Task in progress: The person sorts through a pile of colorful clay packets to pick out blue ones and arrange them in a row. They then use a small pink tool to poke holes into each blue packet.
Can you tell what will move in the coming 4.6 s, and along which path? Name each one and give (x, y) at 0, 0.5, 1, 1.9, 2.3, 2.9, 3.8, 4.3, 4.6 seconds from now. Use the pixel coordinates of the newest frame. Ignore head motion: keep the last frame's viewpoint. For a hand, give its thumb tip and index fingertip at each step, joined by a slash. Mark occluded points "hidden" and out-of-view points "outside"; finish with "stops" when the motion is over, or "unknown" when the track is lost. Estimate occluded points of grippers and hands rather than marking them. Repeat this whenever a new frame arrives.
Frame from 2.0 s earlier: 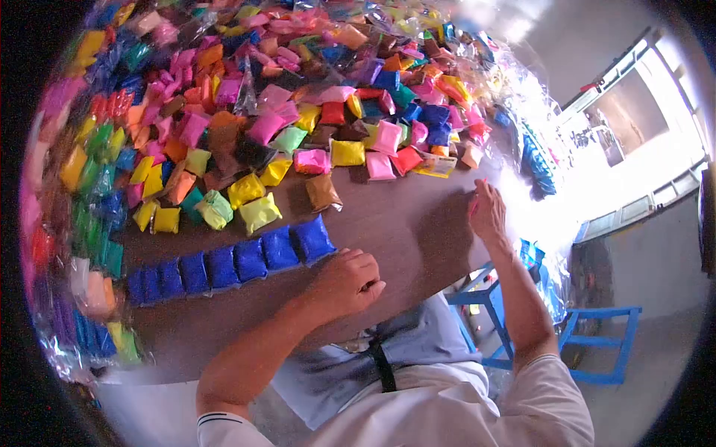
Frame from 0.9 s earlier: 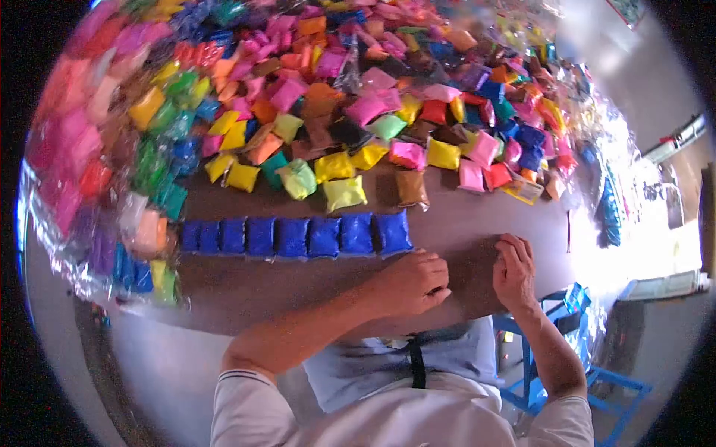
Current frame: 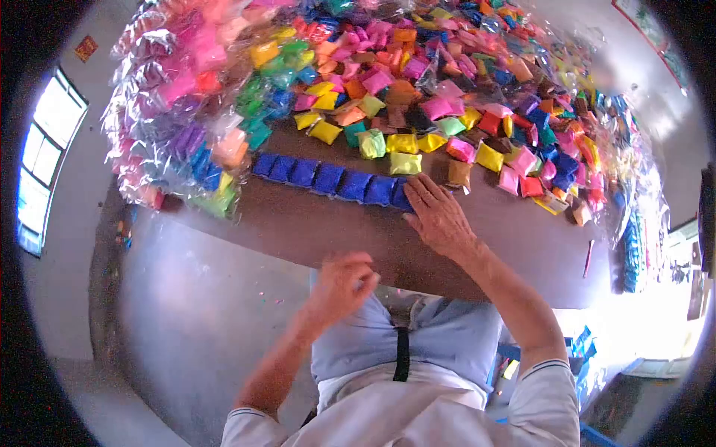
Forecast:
left hand: (373, 277)/(366, 274) (314, 216)/(308, 227) (317, 225)/(310, 228) (319, 225)/(312, 229) (319, 224)/(309, 233) (272, 201)/(267, 208) stops
right hand: (410, 217)/(410, 187) (363, 216)/(364, 181) (313, 197)/(312, 161) (295, 184)/(296, 162) (414, 154)/(410, 147) (389, 94)/(393, 86) (369, 80)/(367, 56) (466, 74)/(466, 69) (462, 60)/(460, 57)

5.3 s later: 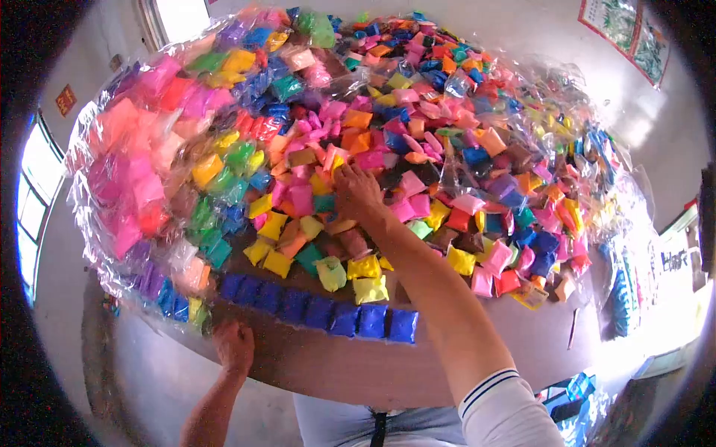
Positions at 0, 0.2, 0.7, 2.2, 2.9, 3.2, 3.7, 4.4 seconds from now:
empty clear plastic bag: (459, 173) (459, 173) (459, 173) (459, 173) (459, 173) (514, 130) (412, 95) (334, 139)
right hand: (340, 193)/(340, 173) (347, 188)/(356, 182) (319, 178)/(316, 160) (340, 248)/(328, 218) (494, 208)/(497, 186) (539, 189)/(538, 184) (447, 158)/(438, 138) (471, 198)/(478, 182)

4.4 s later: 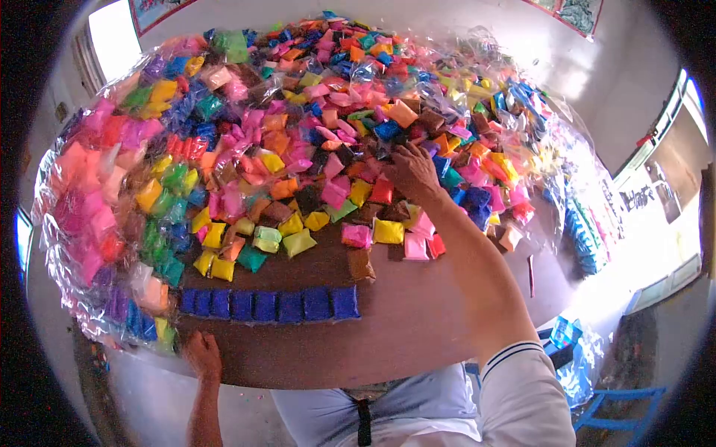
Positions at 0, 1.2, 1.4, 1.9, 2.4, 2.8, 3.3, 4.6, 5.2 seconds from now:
right hand: (387, 170)/(391, 153) (426, 162)/(421, 154) (463, 146)/(464, 142) (423, 174)/(433, 160) (453, 142)/(450, 142) (475, 145)/(478, 141) (468, 133)/(471, 121) (478, 181)/(475, 178) (451, 164)/(459, 149)

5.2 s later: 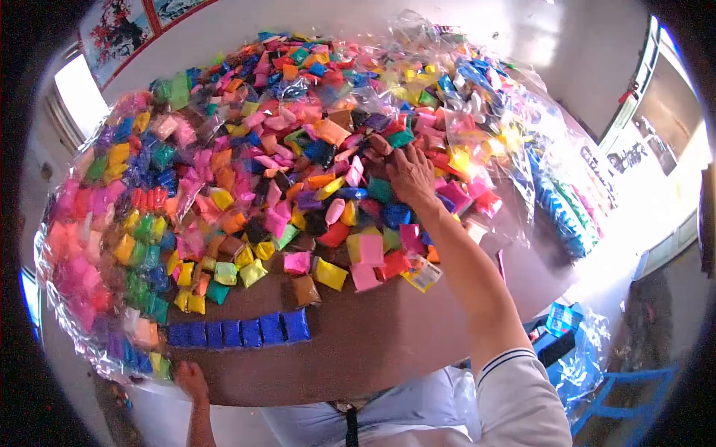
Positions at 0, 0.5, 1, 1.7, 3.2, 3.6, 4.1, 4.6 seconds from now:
light blue clay packet: hidden hidden hidden hidden (395, 167) (395, 167) (405, 177) (409, 175)
right hand: (389, 168)/(397, 149) (389, 174)/(393, 158) (359, 196)/(358, 181) (401, 189)/(406, 187) (304, 157)/(333, 138) (273, 181)/(280, 156) (414, 188)/(418, 173) (429, 178)/(422, 183)

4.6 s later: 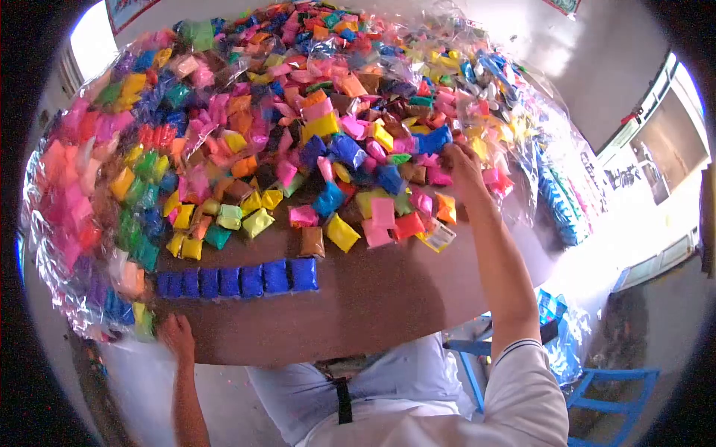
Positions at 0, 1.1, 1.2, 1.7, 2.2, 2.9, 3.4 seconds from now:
light blue clay packet: (432, 139) (374, 223) (391, 196) (407, 147) stops
dark blue clay packet: (313, 151) (313, 151) (313, 151) (313, 151) (327, 140) (348, 273) (336, 281)
dark blue clay packet: (348, 151) (348, 151) (348, 151) (344, 148) (341, 153) (336, 160) (336, 160)
right hand: (450, 144)/(442, 148) (382, 228)/(376, 225) (400, 206)/(395, 203) (336, 160)/(346, 144) (321, 155)/(328, 143) (344, 273)/(343, 265) (338, 288)/(328, 261)

